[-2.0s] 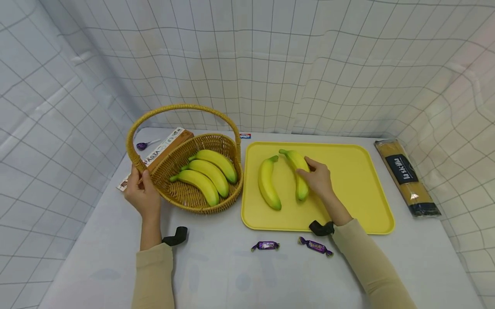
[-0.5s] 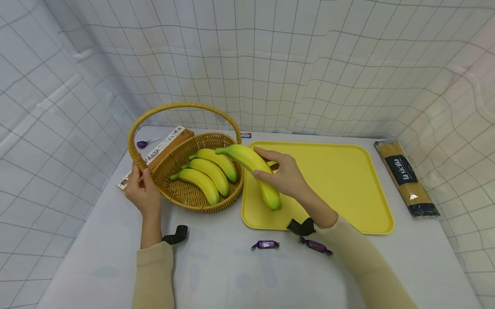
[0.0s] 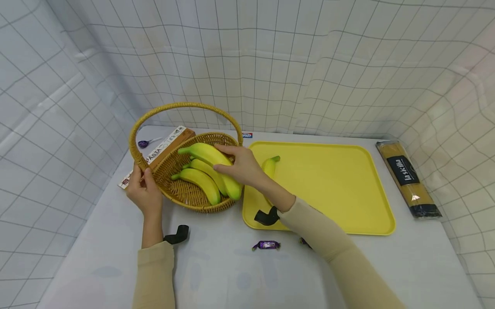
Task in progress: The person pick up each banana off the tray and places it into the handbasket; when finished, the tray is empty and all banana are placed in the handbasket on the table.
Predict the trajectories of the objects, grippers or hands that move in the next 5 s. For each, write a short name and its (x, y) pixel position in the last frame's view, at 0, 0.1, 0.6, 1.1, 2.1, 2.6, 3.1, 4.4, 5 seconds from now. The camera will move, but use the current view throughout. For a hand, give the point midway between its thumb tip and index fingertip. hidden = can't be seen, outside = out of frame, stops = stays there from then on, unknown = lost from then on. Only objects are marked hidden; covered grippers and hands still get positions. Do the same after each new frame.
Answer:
right hand: (207, 155) (203, 156) (196, 157) (203, 151) (205, 148) (204, 150) (217, 158) (268, 169) (264, 176)

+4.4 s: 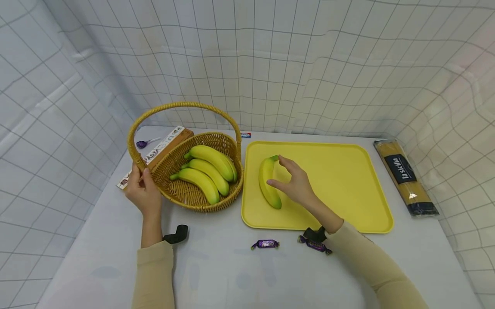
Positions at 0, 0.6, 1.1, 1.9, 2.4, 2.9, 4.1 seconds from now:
yellow banana with green tips: (266, 182) (266, 182) (266, 181) (266, 182) (265, 179) (265, 171) (249, 168)
right hand: (266, 168) (263, 175) (260, 181) (259, 183) (260, 182) (262, 176) (251, 178)

